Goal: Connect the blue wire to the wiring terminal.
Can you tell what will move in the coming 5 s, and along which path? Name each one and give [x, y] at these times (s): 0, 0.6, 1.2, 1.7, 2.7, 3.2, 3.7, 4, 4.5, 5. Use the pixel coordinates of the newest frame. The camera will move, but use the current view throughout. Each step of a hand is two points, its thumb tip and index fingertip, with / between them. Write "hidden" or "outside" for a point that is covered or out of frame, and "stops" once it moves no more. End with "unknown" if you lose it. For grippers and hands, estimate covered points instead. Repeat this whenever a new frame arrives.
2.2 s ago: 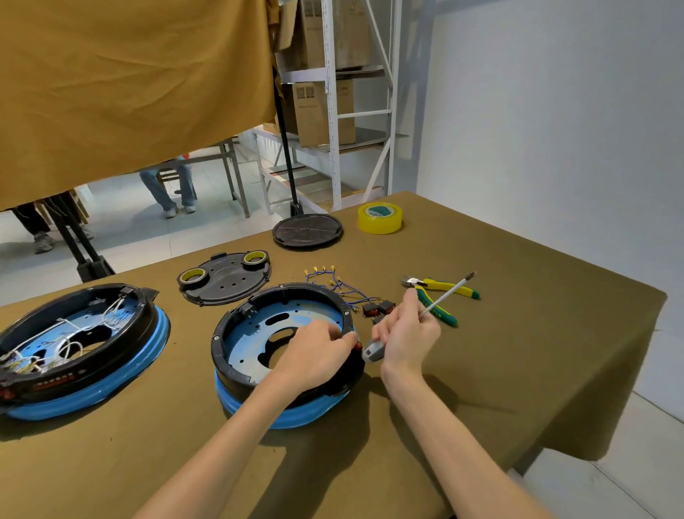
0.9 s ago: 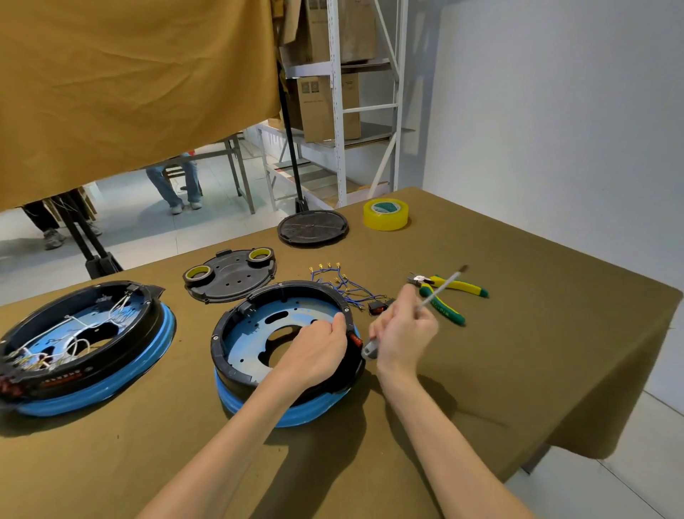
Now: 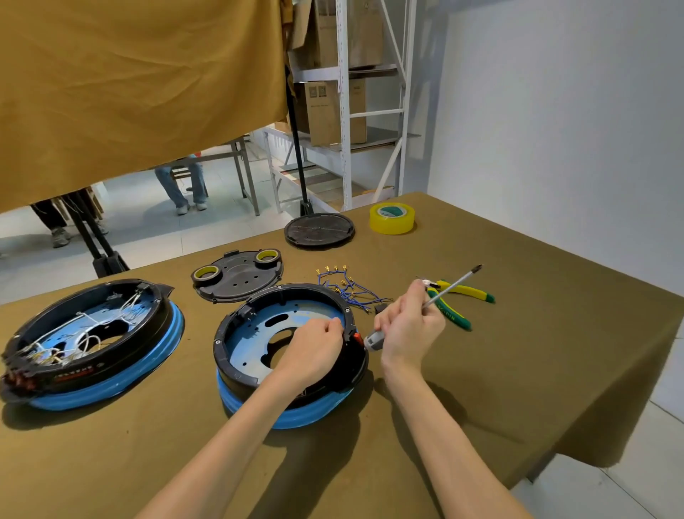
gray and white screwdriver: [415, 312] [413, 314] [384, 338] [364, 333] [358, 326] [365, 322] [406, 313] [403, 311] [399, 308] [397, 301]
black and red rocker switch: [357, 337] [355, 336] [356, 338] [355, 338] [349, 338] hidden hidden hidden [342, 339] [346, 352]
left hand: [336, 317]/[329, 340] [336, 321]/[335, 343] [340, 321]/[340, 347] [343, 321]/[345, 349] [344, 322]/[346, 345] [360, 327]/[349, 335] [354, 326]/[344, 332] [349, 324]/[342, 331] [329, 322]/[342, 324] [329, 324]/[340, 334]
right hand: [416, 280]/[398, 316] [413, 281]/[394, 315] [354, 346]/[355, 335] [353, 344]/[352, 337] [354, 344]/[355, 341] [357, 345]/[357, 340] [406, 283]/[403, 308] [402, 279]/[399, 306] [396, 276]/[391, 306] [387, 276]/[386, 298]

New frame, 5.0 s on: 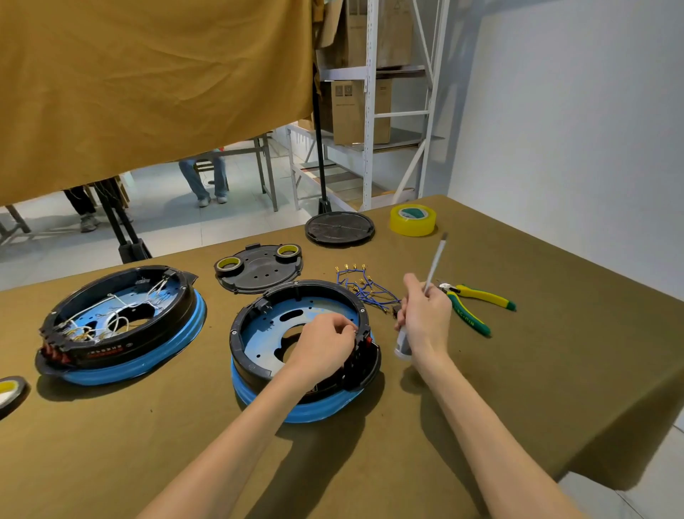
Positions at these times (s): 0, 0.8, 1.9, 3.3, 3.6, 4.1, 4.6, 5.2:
gray and white screwdriver: [419, 303] hidden [464, 355] stops
black and red rocker switch: hidden [412, 323] [372, 347] [396, 367] [396, 366] [389, 367] [378, 365] [365, 363]
left hand: [348, 321]/[359, 332] [368, 329]/[358, 338] [356, 355]/[355, 334] [360, 343]/[365, 318] [348, 347]/[365, 318] [364, 355]/[371, 328] [359, 351]/[369, 342] [338, 352]/[352, 336]
right hand: [409, 277]/[407, 299] [403, 317]/[422, 317] [366, 350]/[362, 346] [383, 368]/[380, 358] [386, 367]/[380, 352] [378, 370]/[375, 350] [380, 365]/[373, 351] [359, 368]/[358, 350]

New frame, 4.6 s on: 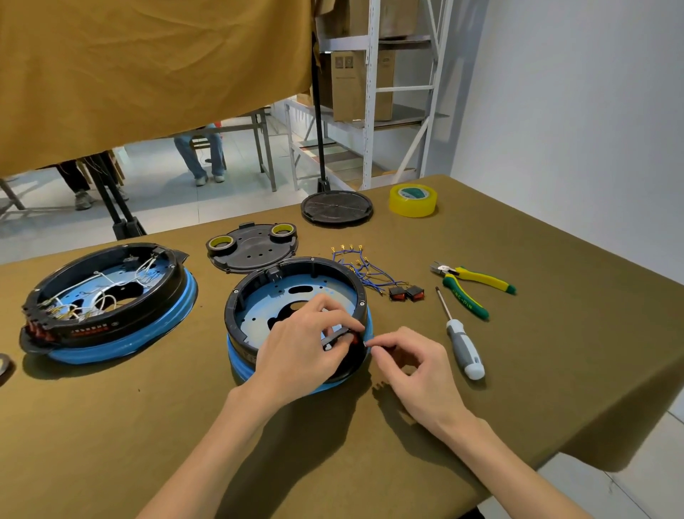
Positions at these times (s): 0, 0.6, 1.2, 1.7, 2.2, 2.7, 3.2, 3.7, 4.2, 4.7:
gray and white screwdriver: [461, 339] [461, 339] [461, 339] [461, 339] [461, 339] [461, 339] [461, 339] [461, 339] [448, 305] [434, 300]
black and red rocker switch: [371, 348] [357, 345] [363, 343] [370, 341] [370, 346] [378, 347] [368, 346] [370, 345] [369, 344] [367, 336]
left hand: [353, 333]/[363, 324] [331, 333]/[345, 318] [350, 336]/[359, 330] [367, 327]/[355, 344] [371, 330]/[353, 354] [378, 337]/[357, 332] [368, 326]/[356, 333] [368, 324]/[350, 348] [366, 326]/[356, 350] [364, 316]/[355, 338]
right hand: [373, 348]/[366, 333] [351, 350]/[350, 332] [357, 348]/[359, 331] [365, 348]/[362, 329] [364, 352]/[363, 337] [365, 353]/[365, 342] [364, 353]/[365, 341] [370, 354]/[365, 333] [431, 311]/[447, 293] [432, 283]/[432, 286]

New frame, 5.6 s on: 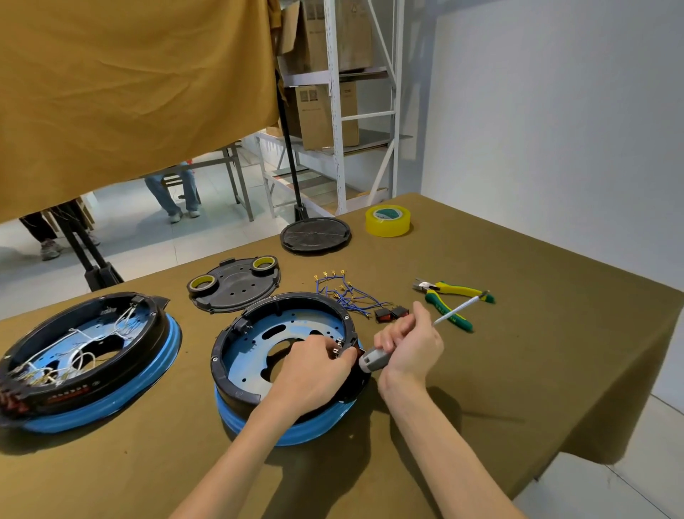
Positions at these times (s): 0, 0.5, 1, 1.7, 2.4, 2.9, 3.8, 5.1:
gray and white screwdriver: [417, 335] [413, 328] [399, 321] [390, 318] [419, 307] [438, 347] stops
black and blue round housing: [289, 366] [289, 367] [287, 366] [287, 366] [287, 365] [287, 364] [282, 364] [282, 352]
black and red rocker switch: [353, 360] [351, 358] [350, 357] [349, 356] hidden hidden [338, 360] [338, 360]
black and red rocker switch: [400, 311] [400, 311] [400, 311] [400, 311] [400, 311] [399, 313] [374, 346] [352, 358]
left hand: [353, 343]/[343, 364] [333, 340]/[319, 363] [328, 338]/[334, 360] [320, 337]/[319, 360] [354, 341]/[329, 328] [359, 339]/[332, 337] [323, 356]/[308, 353] [309, 352]/[304, 364]
right hand: [407, 305]/[400, 332] [408, 299]/[405, 323] [391, 290]/[385, 322] [387, 290]/[384, 319] [424, 324]/[426, 315] [396, 314]/[406, 307] [366, 352]/[367, 330] [345, 369]/[342, 351]

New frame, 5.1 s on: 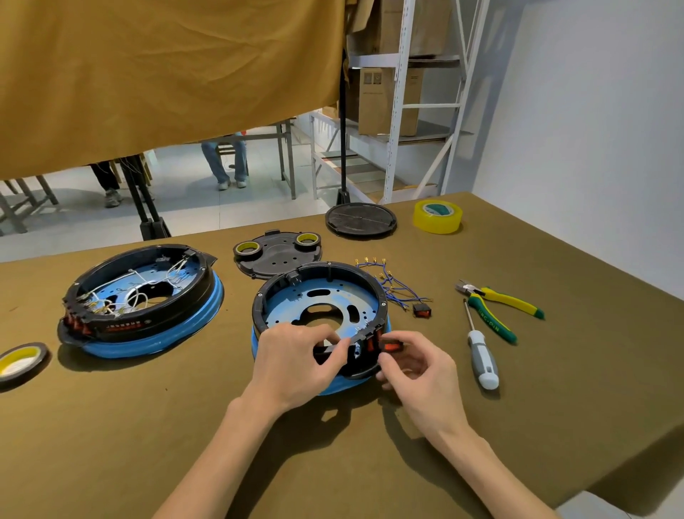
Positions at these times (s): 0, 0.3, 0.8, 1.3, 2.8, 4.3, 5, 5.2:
left hand: [348, 331]/[339, 342] [349, 332]/[341, 343] [368, 340]/[367, 335] [370, 337]/[357, 362] [381, 332]/[366, 332] [371, 353]/[348, 335] [372, 354]/[352, 337] [375, 360]/[352, 339]
right hand: [380, 355]/[380, 337] [384, 356]/[402, 330] [375, 360]/[379, 348] [376, 361]/[380, 344] [379, 362]/[378, 344] [368, 349]/[371, 327] stops

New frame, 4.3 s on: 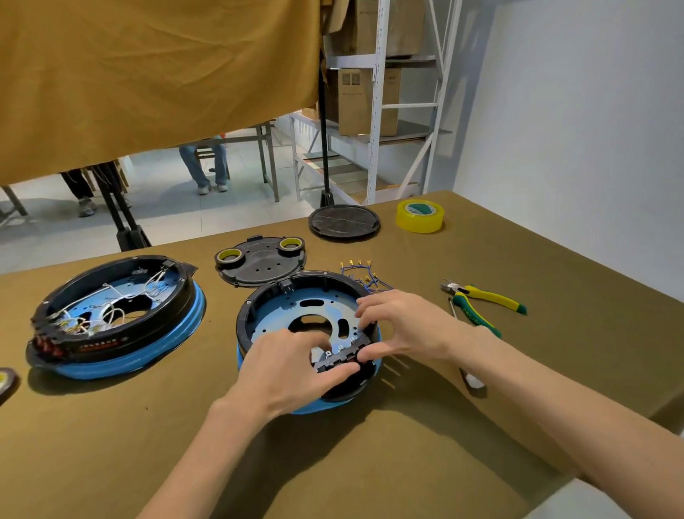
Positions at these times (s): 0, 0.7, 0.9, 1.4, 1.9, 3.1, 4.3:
black and blue round housing: [309, 340] [309, 338] [310, 341] [309, 340] [308, 334] [319, 331] [319, 331]
black and red rocker switch: [409, 312] [409, 312] [409, 312] [409, 312] [416, 305] [381, 336] [406, 344]
left hand: [358, 360]/[335, 342] [359, 360]/[339, 343] [362, 367]/[339, 345] [360, 356]/[336, 338] [363, 376]/[342, 331] [370, 323]/[386, 331] [354, 355]/[357, 330]
right hand: [356, 355]/[358, 332] [354, 355]/[359, 335] [352, 356]/[359, 336] [410, 289]/[408, 289] [409, 309]/[417, 293] [370, 341]/[363, 322] [394, 351]/[396, 342]

